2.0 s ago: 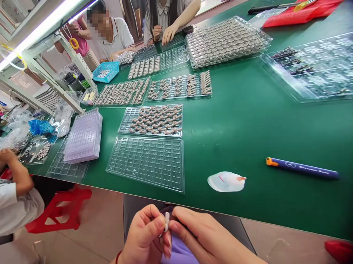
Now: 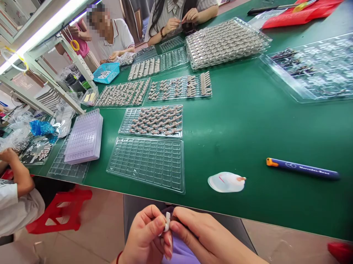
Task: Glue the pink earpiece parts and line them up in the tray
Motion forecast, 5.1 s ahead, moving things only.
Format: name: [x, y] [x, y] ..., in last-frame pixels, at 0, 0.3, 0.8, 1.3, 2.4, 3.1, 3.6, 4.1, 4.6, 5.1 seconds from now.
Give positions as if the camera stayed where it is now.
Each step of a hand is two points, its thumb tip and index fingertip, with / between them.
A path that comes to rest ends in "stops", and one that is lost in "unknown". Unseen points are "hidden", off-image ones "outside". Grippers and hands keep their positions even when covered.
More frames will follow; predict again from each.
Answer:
right hand: [168, 221]/[178, 245] [168, 221]/[178, 246] [167, 221]/[177, 244] [169, 222]/[178, 246] [172, 219]/[181, 236] stops

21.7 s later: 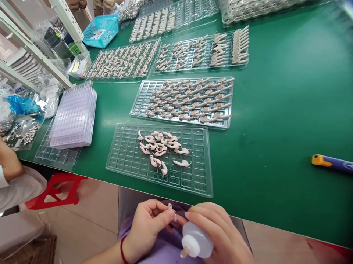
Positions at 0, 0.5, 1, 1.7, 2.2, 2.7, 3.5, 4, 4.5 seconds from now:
translucent glue bottle: [196, 241] [193, 234] [192, 232] [190, 232] [214, 242] [235, 232] hidden hidden [239, 197]
pink earpiece part: [173, 213] [173, 208] [174, 207] [174, 206] [172, 211] [172, 196] [148, 83] hidden hidden
left hand: [177, 211]/[173, 217] [179, 207]/[178, 216] [180, 205]/[178, 215] [179, 204]/[177, 212] [172, 215]/[175, 212] [169, 203]/[176, 197] [147, 84]/[151, 85] [148, 101]/[149, 103] [142, 138]/[139, 139]
right hand: [190, 222]/[186, 218] [188, 217]/[183, 214] [189, 216]/[182, 214] [187, 217]/[182, 212] [190, 224]/[192, 220] [206, 210]/[209, 203] unknown

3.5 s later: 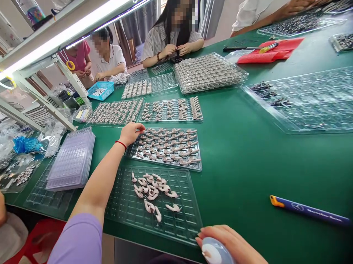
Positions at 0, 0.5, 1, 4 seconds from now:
pink earpiece part: [133, 177] [133, 177] [138, 181] outside
left hand: [140, 131]/[144, 132] [142, 147]/[142, 148] [138, 180]/[136, 180] outside

